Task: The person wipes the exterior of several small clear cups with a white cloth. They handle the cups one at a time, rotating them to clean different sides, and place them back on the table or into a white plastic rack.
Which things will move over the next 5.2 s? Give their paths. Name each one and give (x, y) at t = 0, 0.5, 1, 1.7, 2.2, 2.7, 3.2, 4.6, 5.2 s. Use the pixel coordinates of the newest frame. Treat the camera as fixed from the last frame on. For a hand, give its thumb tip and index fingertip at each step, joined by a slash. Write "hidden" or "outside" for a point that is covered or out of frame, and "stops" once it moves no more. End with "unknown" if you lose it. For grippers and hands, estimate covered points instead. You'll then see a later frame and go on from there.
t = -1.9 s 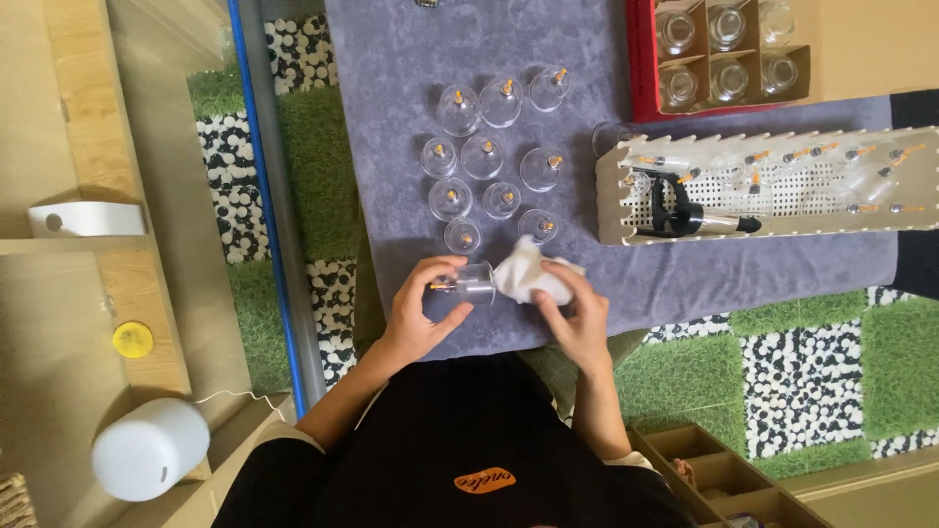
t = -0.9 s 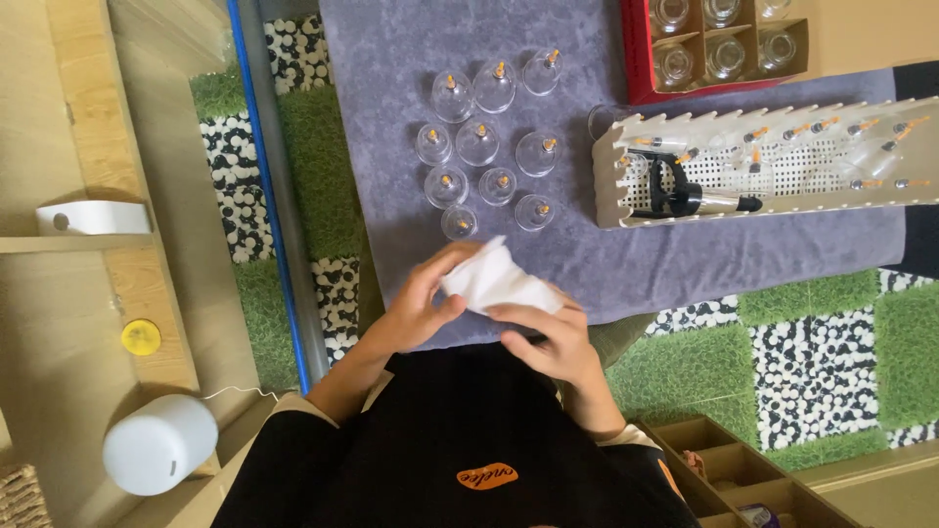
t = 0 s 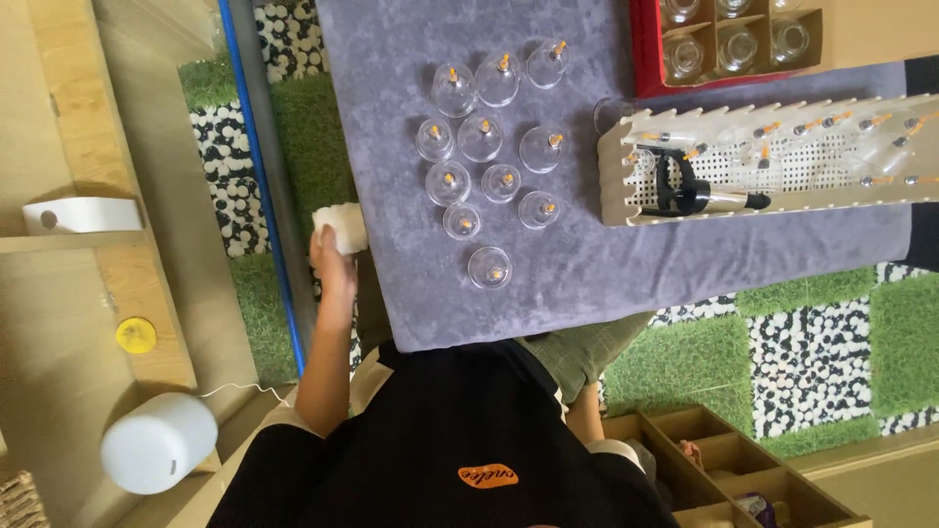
white cloth: (340, 227) (341, 222) (300, 200) (483, 260) (550, 271) (582, 276) (573, 278) stops
left hand: (329, 212)/(315, 222) (326, 213)/(312, 219) (275, 203)/(269, 191) (495, 297)/(496, 288) (507, 330)/(521, 306) (484, 469)/(487, 468) (501, 465)/(503, 458) (448, 418)/(444, 429) (470, 422)/(461, 426)
right hand: (657, 323)/(643, 326) (654, 313)/(627, 314) (761, 334)/(751, 332) (582, 277)/(503, 233) (581, 246)/(565, 225) (609, 258)/(593, 246) (595, 258)/(575, 250) stops

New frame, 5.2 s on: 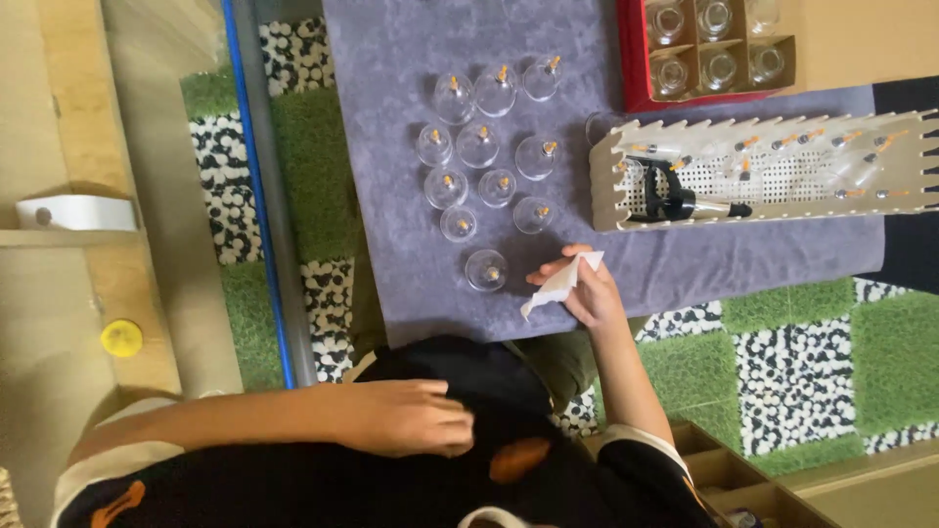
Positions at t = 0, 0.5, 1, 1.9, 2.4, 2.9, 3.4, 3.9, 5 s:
white cloth: (562, 283) (563, 287) (560, 285) (574, 267) (501, 268) (497, 267) (506, 269) (503, 276) (495, 276)
left hand: (464, 422)/(455, 426) (425, 365)/(435, 365) (451, 432)/(452, 426) (432, 373)/(439, 374) (487, 301)/(476, 258) (496, 288)/(485, 269) (493, 284)/(480, 259) (491, 291)/(476, 267) (492, 285)/(489, 262)
right hand: (582, 264)/(565, 256) (584, 262)/(569, 253) (582, 265)/(565, 257) (617, 260)/(605, 236) (524, 300)/(513, 265) (567, 293)/(492, 257) (551, 281)/(502, 260) (502, 286)/(504, 253) (514, 279)/(505, 258)

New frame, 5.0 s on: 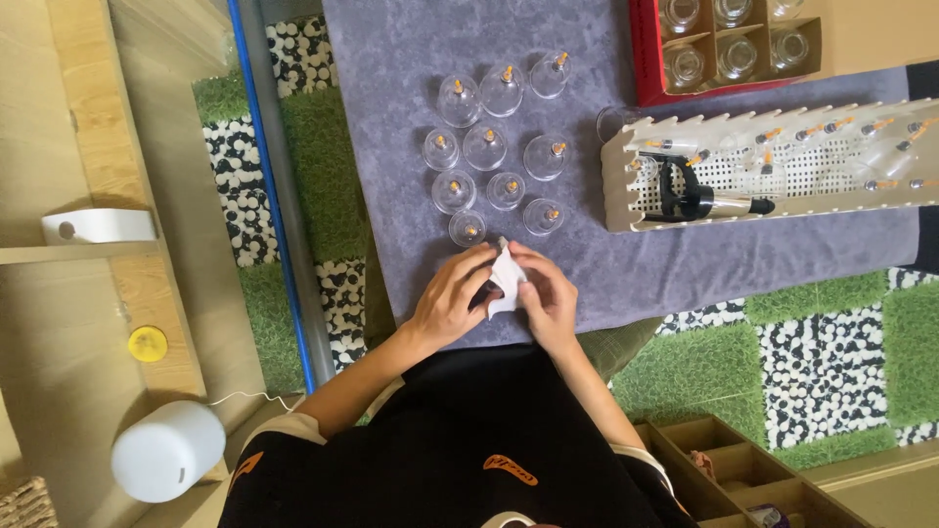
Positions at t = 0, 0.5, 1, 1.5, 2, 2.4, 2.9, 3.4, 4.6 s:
white cloth: (505, 279) (498, 284) (505, 284) (507, 282) (512, 278) (502, 277) (515, 277) (506, 281) (530, 286)
clear cupping cup with orange valve: (487, 285) (487, 286) (487, 286) (492, 286) (491, 283) (484, 284) hidden hidden (508, 282)
left hand: (501, 288)/(497, 266) (499, 284)/(497, 264) (511, 300)/(504, 252) (507, 299)/(509, 250) (504, 298)/(495, 260) (504, 293)/(490, 250) (514, 297)/(518, 263) (509, 302)/(508, 264) (486, 293)/(526, 272)
right hand: (524, 282)/(514, 260) (490, 294)/(497, 269) (511, 306)/(504, 282) (513, 300)/(505, 275) (514, 297)/(508, 259) (508, 302)/(499, 270) (514, 307)/(509, 278) (503, 309)/(500, 282) (520, 305)/(538, 277)

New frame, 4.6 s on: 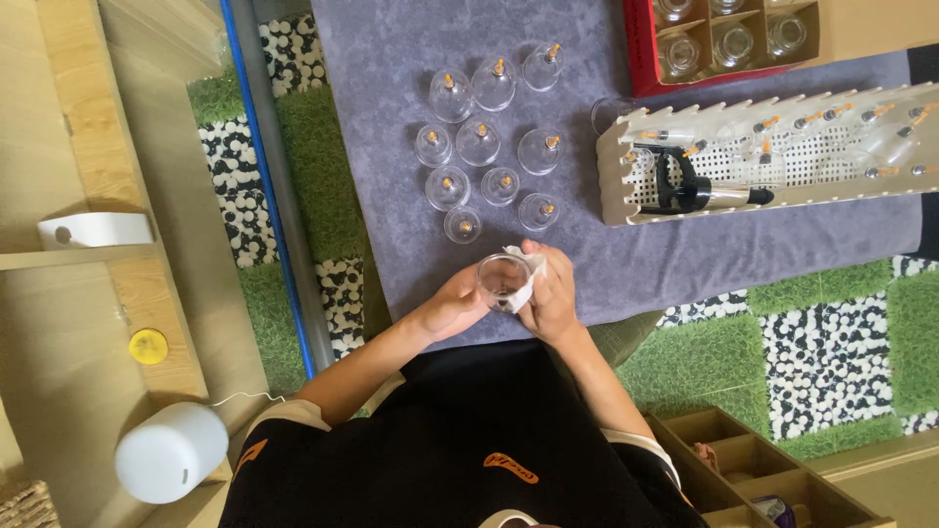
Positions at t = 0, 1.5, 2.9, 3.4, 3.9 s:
white cloth: (524, 282) (522, 289) (565, 291) (571, 294) (579, 293)
clear cupping cup with orange valve: (502, 279) (529, 308) hidden hidden (511, 23)
left hand: (479, 290)/(519, 267) (511, 298)/(523, 277) unknown
right hand: (515, 301)/(531, 273) (564, 323)/(501, 286) (597, 282)/(567, 273) (601, 285)/(568, 279) (602, 285)/(579, 282)

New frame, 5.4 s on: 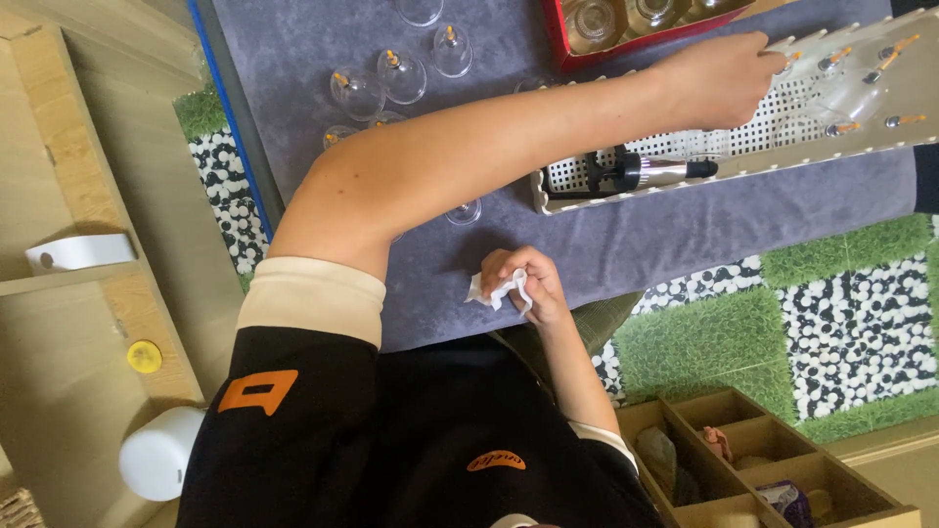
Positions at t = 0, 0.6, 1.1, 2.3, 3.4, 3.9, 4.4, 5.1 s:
white cloth: (500, 289) (494, 290) (747, 250) (355, 268) (367, 280) (380, 264) (383, 264) (364, 250)
clear cupping cup with orange valve: hidden (724, 94) (502, 205) (340, 269) (344, 279) (356, 262) (359, 259) (304, 236)
left hand: (721, 90)/(711, 98) (682, 120)/(677, 132) (433, 198)/(413, 176) (280, 309)/(253, 225) (305, 343)/(317, 232) (323, 293)/(305, 186) (325, 260)/(312, 236) (224, 274)/(268, 218)
right hand: (525, 280)/(503, 280) (520, 283)/(500, 280) (815, 286)/(826, 253) (407, 317)/(400, 316) (397, 327)/(386, 348) (409, 324)/(394, 335) (399, 307)/(400, 328) (380, 284)/(356, 310)

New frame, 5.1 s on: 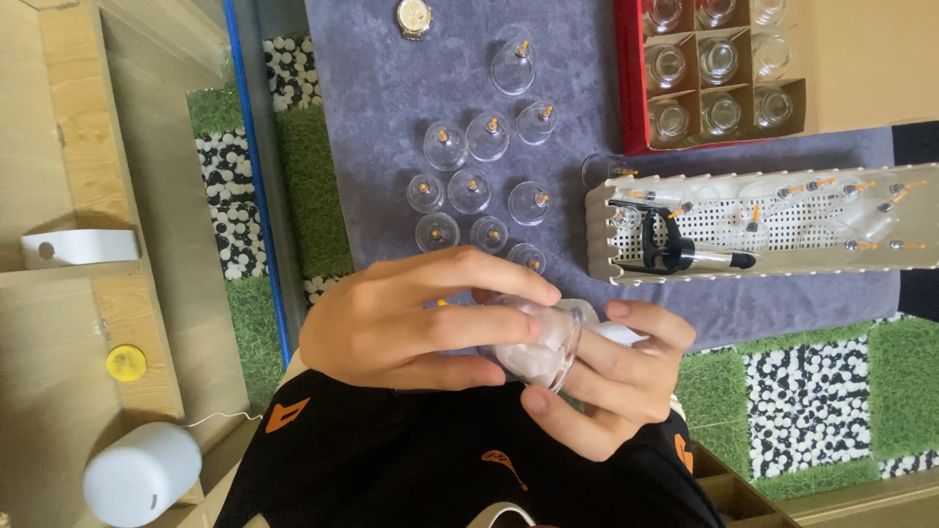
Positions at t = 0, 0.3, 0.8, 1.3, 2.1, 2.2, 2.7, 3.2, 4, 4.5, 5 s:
white cloth: (543, 343) (546, 345) (531, 333) (541, 348) (563, 343) (561, 343) (549, 321) (542, 337) (566, 343) (575, 358) (565, 364)
clear cupping cup with orange valve: (531, 340) (534, 344) (524, 333) (533, 347) (553, 337) (551, 337) (535, 320) (532, 334) (560, 340) (572, 354) (560, 361)
left hand: (484, 376)/(531, 332) (502, 381)/(537, 340) (503, 369)/(527, 280) (509, 398)/(533, 306) (526, 357)/(560, 305) (529, 356)/(560, 304) (515, 367)/(533, 306) (505, 388)/(534, 289) (523, 393)/(550, 282) (523, 358)/(559, 305) (521, 421)/(506, 315)
right hand: (552, 375)/(541, 401) (559, 383)/(554, 406) (540, 368)/(526, 391) (557, 383)/(548, 400) (575, 391)/(572, 406) (569, 387)/(565, 401) (542, 353)/(527, 374) (551, 377)/(539, 402) (578, 394)/(571, 412) (603, 413)/(599, 431) (594, 417)/(587, 437)

